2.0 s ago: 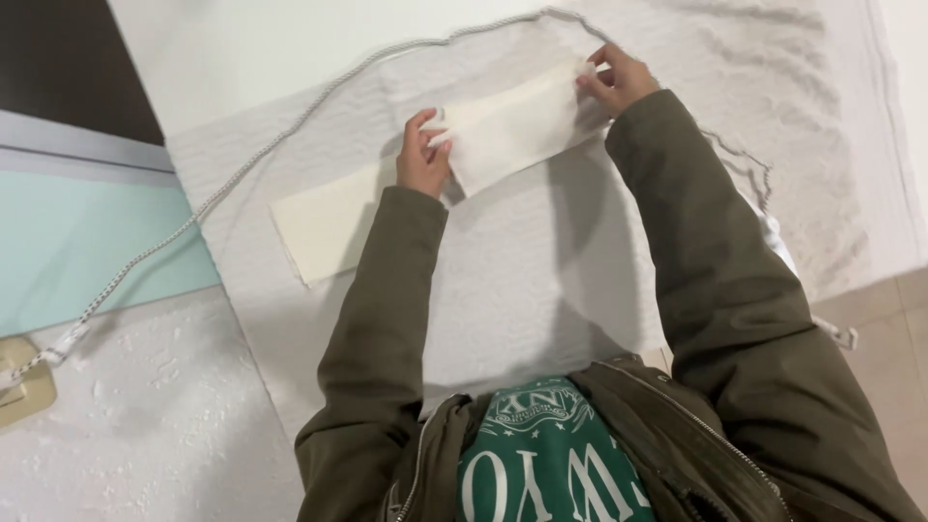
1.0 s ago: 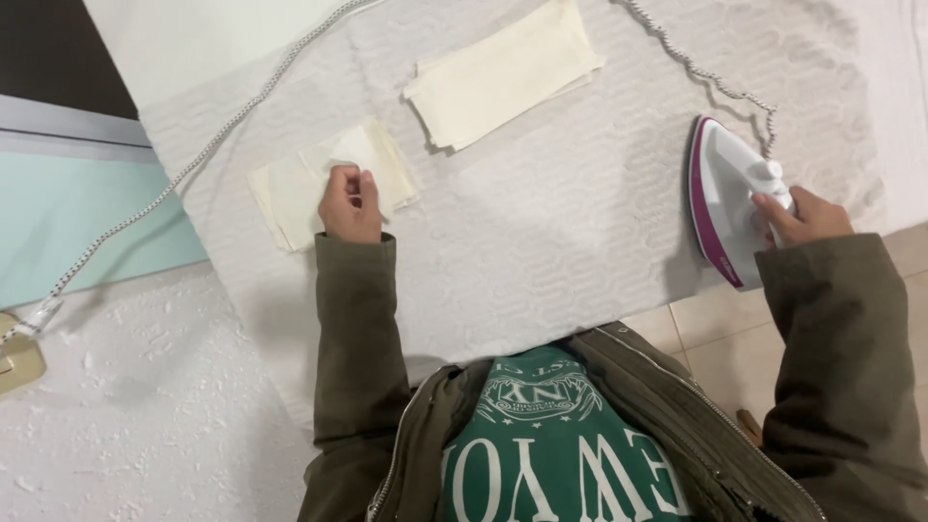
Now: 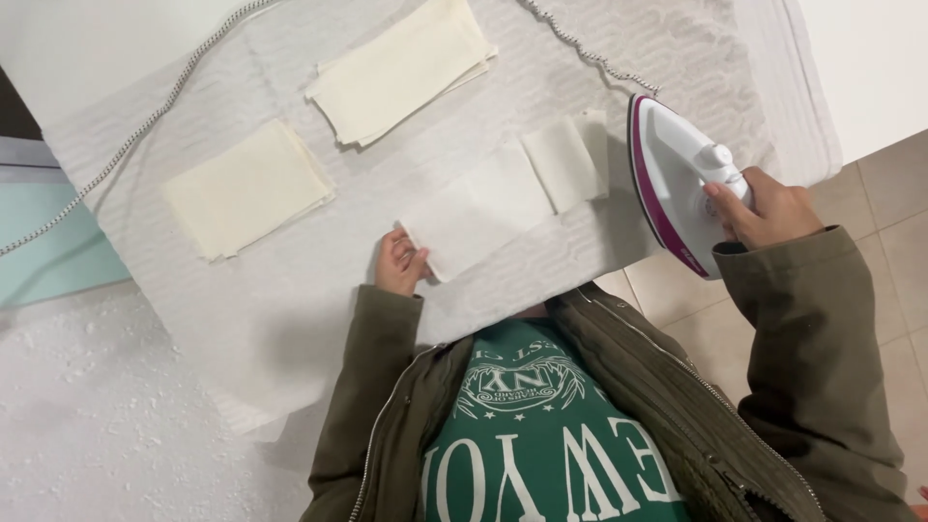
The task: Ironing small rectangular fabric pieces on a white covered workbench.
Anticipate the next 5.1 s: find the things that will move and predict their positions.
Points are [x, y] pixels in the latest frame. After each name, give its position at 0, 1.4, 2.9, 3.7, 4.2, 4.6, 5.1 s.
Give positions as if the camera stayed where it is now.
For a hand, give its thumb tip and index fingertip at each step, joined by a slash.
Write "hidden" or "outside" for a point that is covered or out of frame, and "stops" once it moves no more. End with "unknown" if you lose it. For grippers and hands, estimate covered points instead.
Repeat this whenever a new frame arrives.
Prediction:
white and magenta iron: [684, 183] [729, 112] [596, 156] [573, 201] [552, 229] [549, 230] [550, 209]
thin white fabric piece: [563, 162] [501, 208] [510, 251] [491, 226] stops
thin white fabric piece: [476, 212] [330, 318] [330, 318] [330, 318] [363, 269] [319, 273] [319, 273]
left hand: [424, 252]/[411, 233] [473, 219]/[469, 215] [503, 236]/[490, 226] [403, 243]/[382, 230] [322, 279]/[314, 277] [362, 253]/[325, 245] [485, 241]/[457, 206]
right hand: [708, 187]/[726, 211] [773, 126]/[795, 110] [611, 170]/[647, 159] [578, 217]/[606, 208] [558, 245]/[587, 230] [555, 247]/[580, 227] [553, 227]/[587, 212]

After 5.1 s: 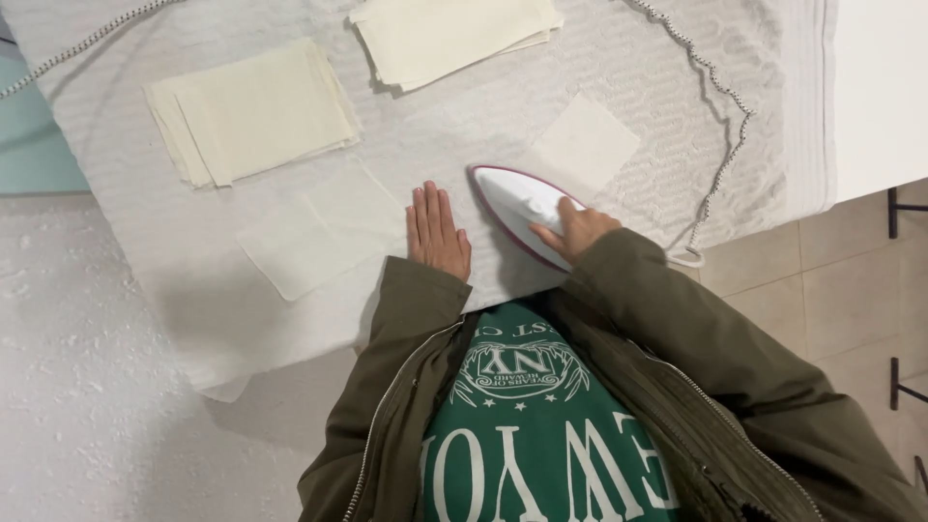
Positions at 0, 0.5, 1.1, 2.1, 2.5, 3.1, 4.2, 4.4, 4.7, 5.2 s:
white and magenta iron: [528, 212] [554, 162] [639, 127] [696, 97] [696, 97] [696, 97] [696, 97] [679, 93] [643, 129] [620, 157]
thin white fabric piece: [558, 162] [558, 162] [558, 162] [514, 230] [493, 199] stops
left hand: [461, 234]/[439, 193] [507, 244]/[487, 201] [508, 218]/[477, 191] [436, 218]/[421, 188] [425, 186]/[410, 156] [408, 194]/[418, 177] [508, 187]/[533, 158] [508, 188]/[533, 157] [511, 191]/[536, 158] [509, 187]/[522, 160]
right hand: [531, 229]/[562, 220] [563, 178]/[597, 174] [649, 132]/[687, 127] [578, 198]/[574, 189] [553, 161]/[555, 152] [565, 162]/[561, 157] [597, 139]/[590, 132] [693, 97]/[733, 65] [647, 146]/[679, 115] [625, 184]/[652, 157]

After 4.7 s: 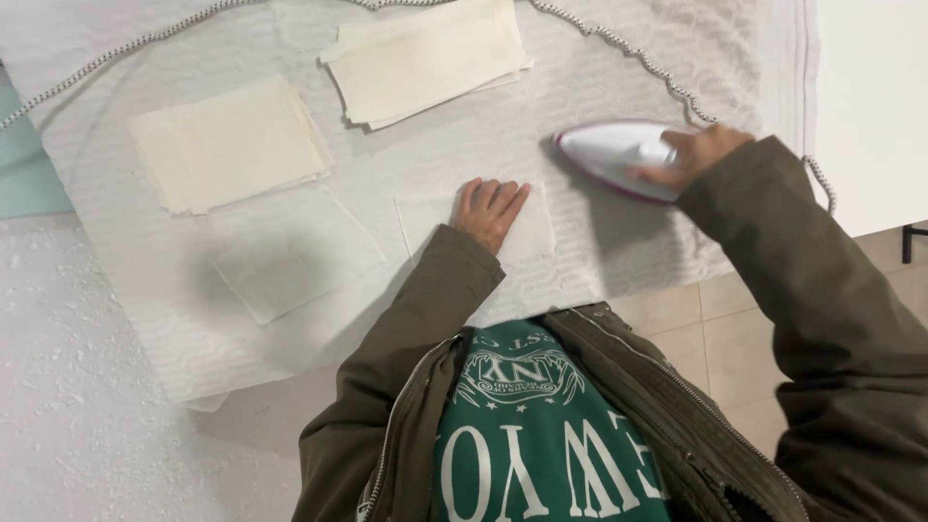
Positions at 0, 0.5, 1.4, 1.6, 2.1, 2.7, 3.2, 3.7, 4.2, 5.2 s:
white and magenta iron: [626, 157] [606, 183] [564, 174] [553, 174] [530, 169] [500, 173] [463, 181] [437, 185] [439, 192] [616, 169]
left hand: [500, 216]/[523, 185] [497, 213]/[510, 186] [448, 221]/[460, 192] [431, 222]/[440, 195] [400, 208]/[402, 201] [396, 217]/[403, 202] [385, 228]/[390, 215] [400, 254]/[404, 254] [390, 255]/[397, 253] [451, 244]/[433, 202]
right hand: [631, 173]/[662, 142] [611, 208]/[638, 182] [569, 205]/[590, 167] [559, 204]/[578, 165] [539, 200]/[558, 157] [505, 204]/[528, 164] [464, 206]/[492, 172] [440, 204]/[469, 174] [445, 208]/[469, 177] [620, 184]/[644, 172]

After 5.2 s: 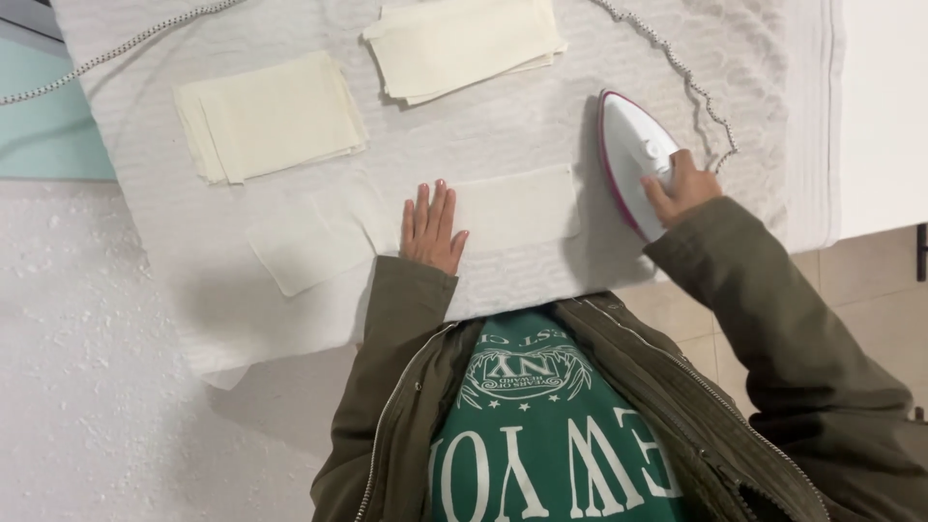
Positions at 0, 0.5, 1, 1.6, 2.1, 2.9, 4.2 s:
white and magenta iron: [639, 162] [571, 185] [546, 173] [523, 180] [491, 198] [466, 198] [581, 187]
left hand: [466, 233]/[449, 190] [460, 228]/[440, 186] [500, 220]/[486, 172] [472, 220]/[445, 177] [435, 238]/[411, 198] [416, 268]/[404, 229] [480, 222]/[462, 173]
right hand: [642, 177]/[668, 166] [586, 184]/[606, 186] [561, 184]/[582, 189] [535, 198]/[554, 200] [500, 211]/[523, 211] [475, 213]/[497, 211] [583, 193]/[605, 198]

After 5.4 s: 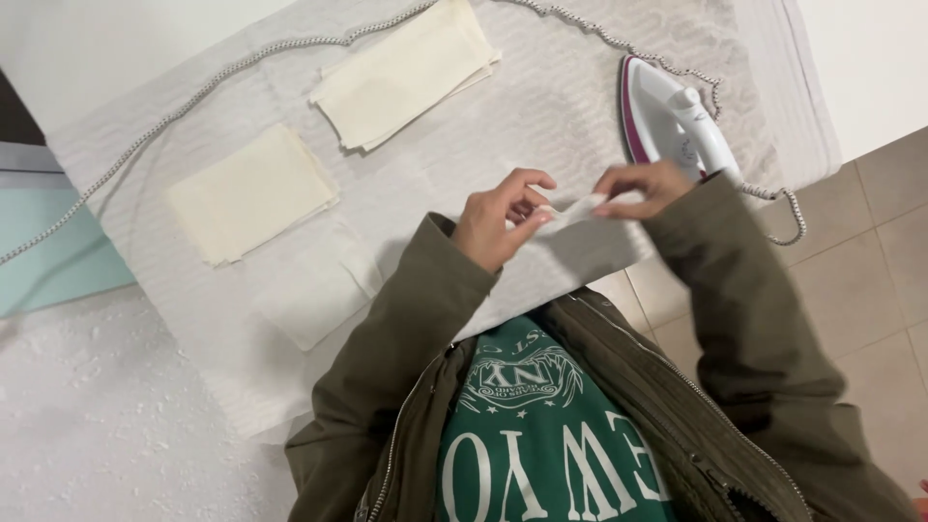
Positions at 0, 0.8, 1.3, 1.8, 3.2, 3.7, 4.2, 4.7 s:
white and magenta iron: [676, 125] [676, 125] [676, 125] [676, 125] [688, 137] [617, 214] [601, 208] [574, 206]
thin white fabric piece: [571, 213] [486, 220] [489, 232] stops
left hand: [549, 217]/[548, 188] [435, 244]/[410, 220] [419, 212]/[420, 198] [518, 212]/[535, 196] [514, 221]/[538, 203] [513, 220]/[539, 203] [495, 218]/[512, 203] [476, 223]/[491, 200]
right hand: [600, 216]/[597, 207] [469, 199]/[465, 173] [546, 204]/[550, 192] [554, 205]/[554, 196] [694, 137]/[737, 108] [625, 233]/[651, 209] [609, 225]/[635, 200] [585, 222]/[607, 193]

